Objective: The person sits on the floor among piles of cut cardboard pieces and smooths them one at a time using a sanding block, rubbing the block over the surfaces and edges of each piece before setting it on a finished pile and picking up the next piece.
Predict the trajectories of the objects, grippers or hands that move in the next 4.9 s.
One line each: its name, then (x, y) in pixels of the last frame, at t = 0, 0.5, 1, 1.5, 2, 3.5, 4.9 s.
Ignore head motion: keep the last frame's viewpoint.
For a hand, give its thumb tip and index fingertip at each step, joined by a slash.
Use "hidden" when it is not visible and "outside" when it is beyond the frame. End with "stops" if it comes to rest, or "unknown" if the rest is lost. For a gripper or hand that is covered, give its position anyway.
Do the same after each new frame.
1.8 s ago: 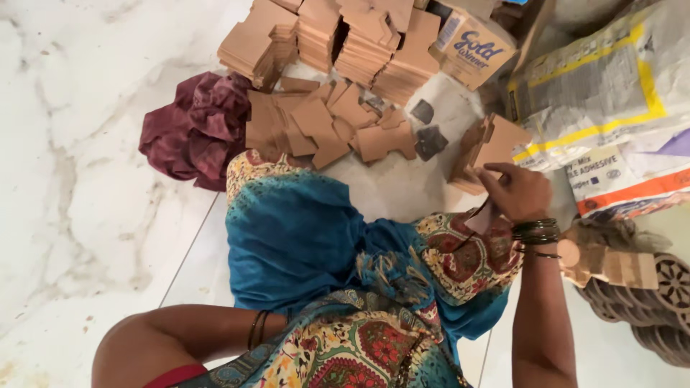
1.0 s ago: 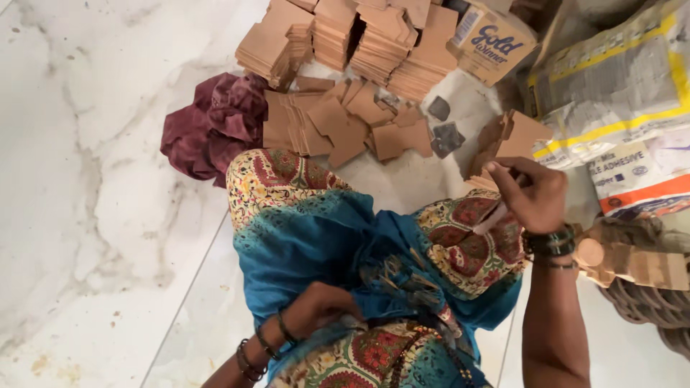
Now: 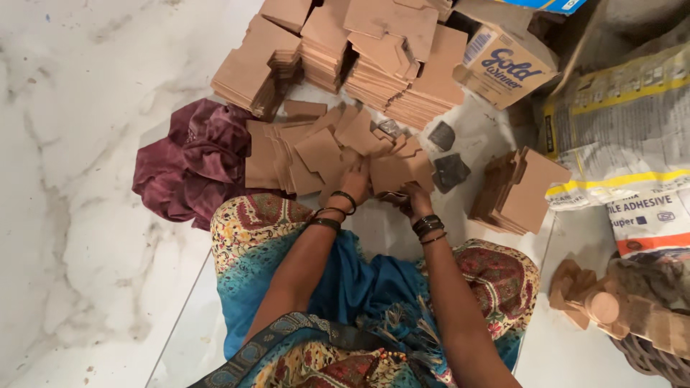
purple-grey sanding block: (395, 198) (378, 219) (392, 240) (365, 205) (361, 216) (421, 195) (367, 214)
notched brown cardboard piece: (402, 172) (395, 190) (387, 193) (372, 180) (376, 187) (390, 213) (359, 179)
left hand: (377, 178)/(376, 133) (375, 179)/(372, 162) (371, 187)/(395, 195) (342, 176)/(388, 185) (342, 183)/(392, 191) (378, 205)/(406, 213) (313, 183)/(370, 170)
right hand: (394, 171)/(392, 172) (375, 192)/(379, 196) (398, 213)/(396, 208) (365, 224)/(373, 208) (362, 231)/(371, 217) (408, 206)/(420, 192) (362, 229)/(367, 213)

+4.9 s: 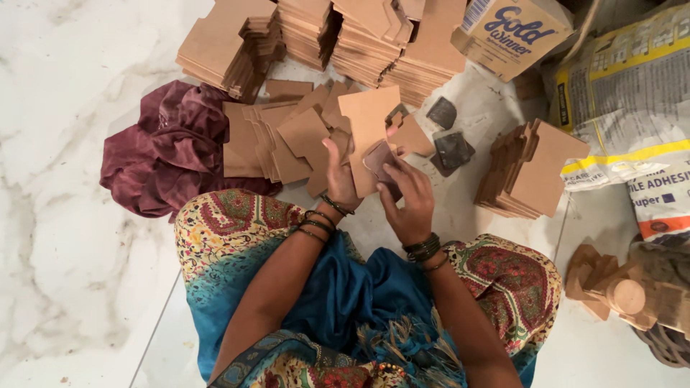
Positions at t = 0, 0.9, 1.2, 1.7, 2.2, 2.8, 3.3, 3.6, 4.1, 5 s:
purple-grey sanding block: (383, 168) (395, 164) (385, 165) (390, 163) (401, 158) (421, 154) (450, 148) (457, 141) (456, 146) (459, 148)
notched brown cardboard piece: (370, 136) (372, 136) (361, 131) (361, 129) (384, 143) (400, 159) (409, 159) (416, 171) (410, 152) (413, 167)
left hand: (321, 138)/(381, 124) (322, 139)/(377, 121) (313, 138)/(362, 122) (313, 135)/(362, 117) (337, 138)/(384, 128) (372, 149)/(406, 159) (405, 191)/(417, 144) (410, 201)/(421, 149) (401, 193)/(395, 132) (372, 140)/(396, 148)
right hand: (377, 186)/(383, 167) (384, 182)/(395, 159) (382, 184)/(391, 162) (387, 181)/(396, 159) (393, 177)/(404, 156) (416, 171)/(428, 151) (447, 163)/(467, 147) (451, 158)/(466, 139) (449, 162)/(466, 144) (447, 161)/(476, 137)

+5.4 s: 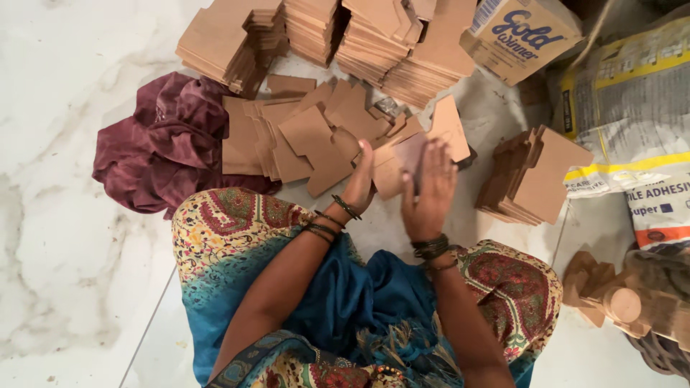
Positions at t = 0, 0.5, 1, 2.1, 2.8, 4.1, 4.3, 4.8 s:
purple-grey sanding block: (413, 158) (364, 175) (421, 156) (415, 165) (394, 183) (446, 157) (460, 155) (488, 156)
notched brown cardboard piece: (415, 154) (404, 133) (406, 147) (414, 145) (414, 137) (426, 157) (427, 156) (432, 161)
left hand: (362, 139)/(398, 142) (323, 139)/(388, 133) (335, 137)/(398, 131) (400, 176)/(412, 138) (399, 177)/(411, 140) (411, 179)/(410, 162) (409, 177)/(414, 162) (402, 173)/(409, 163)
right hand: (406, 174)/(430, 145) (370, 194)/(378, 165) (413, 172)/(428, 146) (406, 182)/(424, 154) (399, 195)/(406, 166) (442, 177)/(456, 150) (457, 171)/(477, 146) (496, 163)/(494, 144)

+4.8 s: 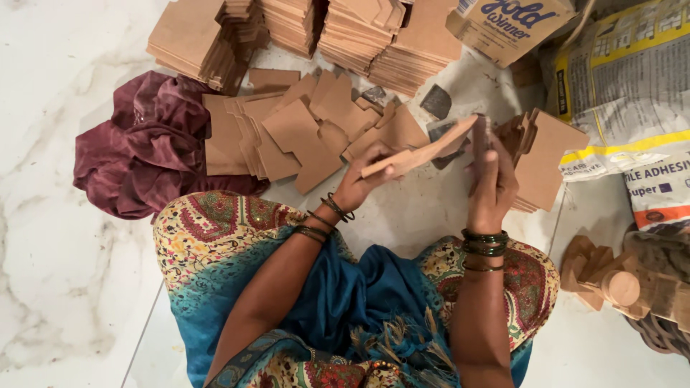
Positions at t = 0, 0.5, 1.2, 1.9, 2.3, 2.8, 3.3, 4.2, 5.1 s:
purple-grey sanding block: (480, 145) (472, 141) (495, 144) (413, 162) (420, 159) (365, 183) (356, 182) (344, 188) (366, 167)
notched brown cardboard piece: (423, 153) (411, 153) (421, 173) (402, 160) (405, 162) (396, 133) (389, 135) (394, 136) (368, 133)
left hand: (392, 166)/(400, 156) (357, 134)/(373, 126) (398, 170)/(396, 167) (388, 154)/(397, 156) (389, 154)/(398, 163) (373, 138)/(404, 151) (353, 138)/(407, 137) (317, 134)/(401, 141) (319, 126)/(367, 113)
right hand: (488, 153)/(486, 132) (483, 157)/(481, 136) (473, 164)/(507, 134) (413, 180)/(423, 148) (419, 178)/(428, 146) (362, 207)/(376, 173) (358, 206)/(367, 174) (358, 199)/(355, 178) (367, 190)/(370, 166)

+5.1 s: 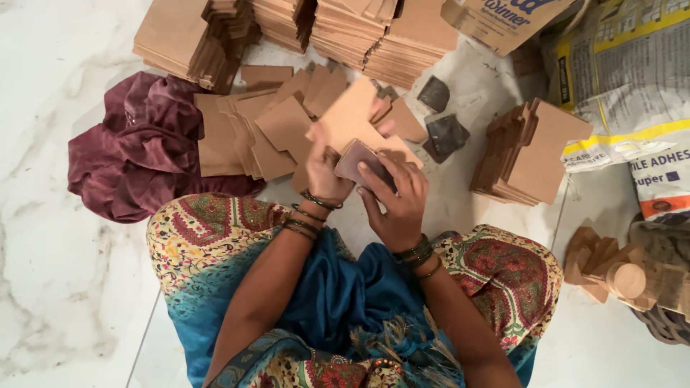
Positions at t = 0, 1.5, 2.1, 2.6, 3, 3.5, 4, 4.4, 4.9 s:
purple-grey sanding block: (361, 165) (401, 178) (394, 180) (416, 174) (401, 152) (425, 145) (431, 145) (395, 153) (383, 166)
notched brown cardboard piece: (362, 129) (368, 161) (369, 181) (369, 177) (376, 200) (399, 165) (394, 168) (381, 168) (373, 174)
left hand: (312, 124)/(362, 109) (358, 132)/(358, 128) (374, 136)/(380, 117) (377, 149)/(397, 135) (384, 159)/(407, 169) (404, 183)/(412, 147) (401, 172)/(399, 124) (388, 165)/(388, 120) (391, 165)/(389, 127)
right hand: (363, 188)/(365, 164) (407, 192)/(406, 169) (401, 203)/(405, 181) (416, 198)/(424, 167) (398, 174)/(413, 142) (426, 169)/(436, 144) (437, 161)/(442, 141) (406, 175)/(408, 151) (399, 182)/(400, 161)

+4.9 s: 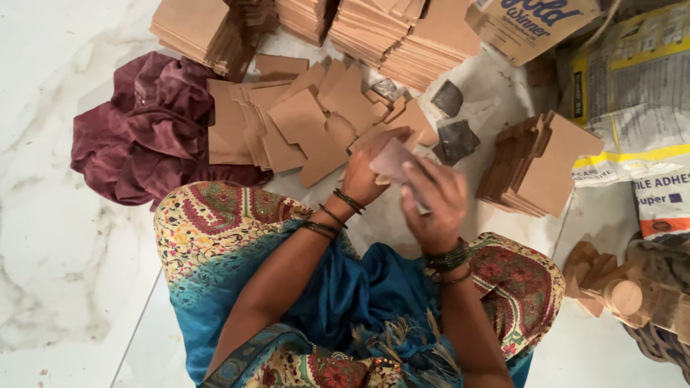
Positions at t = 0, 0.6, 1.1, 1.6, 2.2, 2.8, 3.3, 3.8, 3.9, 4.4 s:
purple-grey sanding block: (397, 166) (389, 166) (399, 156) (419, 146) (407, 159) (428, 150) (387, 174) (359, 179) (358, 178) (419, 177)
notched brown cardboard piece: (384, 174) (356, 128) (379, 156) (387, 162) (366, 146) (372, 146) (383, 160) (353, 131) (352, 131) (366, 129)
left hand: (402, 166)/(404, 128) (389, 152)/(392, 137) (391, 155)/(396, 133) (387, 136)/(391, 133) (350, 119)/(354, 111) (348, 115)/(347, 114) (386, 138)/(384, 120) (333, 121)/(365, 101) (329, 119)/(363, 101) (332, 109)/(368, 105)
right hand: (412, 183)/(415, 162) (403, 187)/(406, 164) (405, 184)/(415, 153) (424, 170)/(438, 137) (409, 183)/(419, 147) (427, 165)/(425, 141) (394, 177)/(395, 149) (358, 194)/(367, 163) (357, 196)/(366, 164) (409, 168)/(405, 158)

